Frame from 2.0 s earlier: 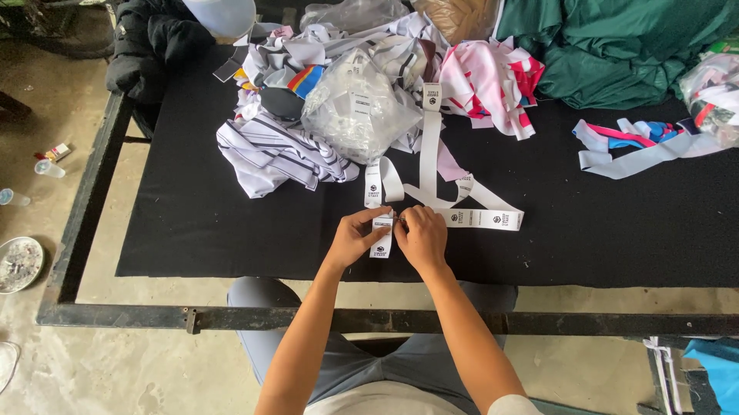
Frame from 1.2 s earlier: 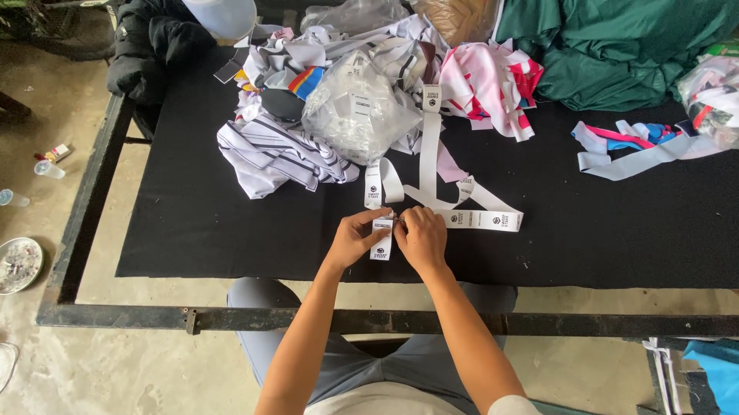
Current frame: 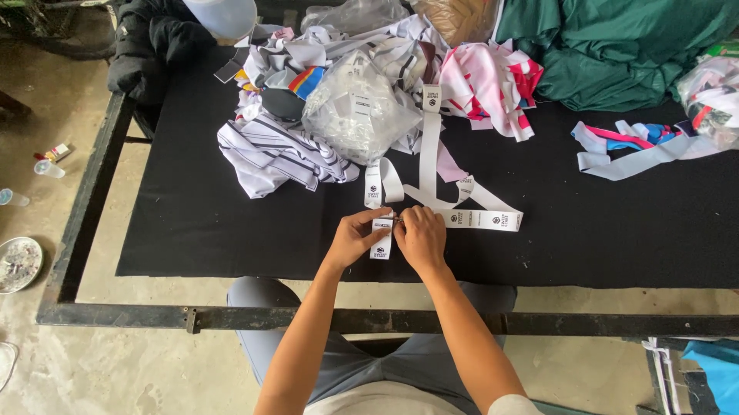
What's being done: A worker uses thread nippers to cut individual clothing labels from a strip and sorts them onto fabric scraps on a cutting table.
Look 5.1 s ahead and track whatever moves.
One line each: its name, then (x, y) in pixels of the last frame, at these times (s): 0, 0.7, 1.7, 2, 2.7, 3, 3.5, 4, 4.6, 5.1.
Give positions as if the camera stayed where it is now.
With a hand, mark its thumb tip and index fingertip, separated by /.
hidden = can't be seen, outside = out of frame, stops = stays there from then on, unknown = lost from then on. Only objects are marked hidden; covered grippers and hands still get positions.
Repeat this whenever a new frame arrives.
thread nippers: (397, 217) (393, 217) (420, 225) (462, 197) (495, 145) hidden hidden hidden (366, 146) (360, 155)
long white label strip: (436, 203) (436, 203) (434, 204) (425, 183) (431, 200) (432, 180) (432, 178) (449, 180) (434, 176) (429, 171)
single white clothing label: (381, 239) (381, 240) (380, 251) (381, 255) (384, 246) (380, 228) (384, 230) (384, 143) (338, 126) (346, 129)
left hand: (386, 234)/(389, 212) (388, 235)/(390, 214) (387, 241)/(391, 224) (393, 243)/(400, 227) (392, 238)/(396, 221) (388, 221)/(382, 205) (361, 199)/(368, 201) (378, 212)/(383, 207) stops
right hand: (400, 223)/(404, 222) (400, 224)/(403, 225) (394, 233)/(387, 208) (428, 200)/(425, 171) (480, 145)/(489, 128) (388, 229)/(390, 218) (384, 229)/(383, 230) (387, 141)/(389, 145) (362, 147)/(361, 126) (348, 137)/(344, 128)

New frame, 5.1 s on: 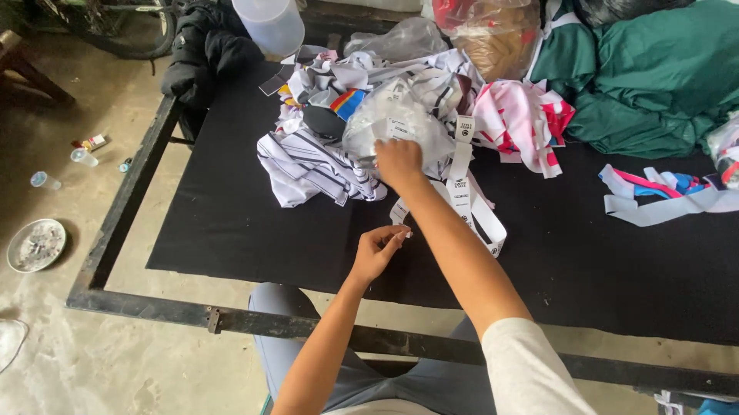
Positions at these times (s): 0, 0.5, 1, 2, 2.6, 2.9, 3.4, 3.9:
thread nippers: (395, 176) (389, 183) (383, 191) (440, 249) (446, 241) (418, 237) stops
single white clothing label: (384, 150) (390, 154) (397, 158) stops
right hand: (382, 157)/(378, 148) (403, 142)/(414, 140) (392, 194)/(387, 175) (426, 239)/(427, 239) (426, 237)/(442, 222) (425, 240)/(417, 232) stops

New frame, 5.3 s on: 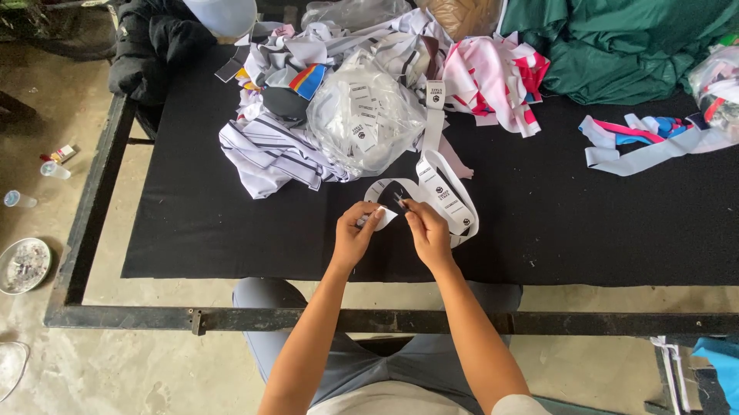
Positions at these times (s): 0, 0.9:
thread nippers: (403, 204) (420, 229)

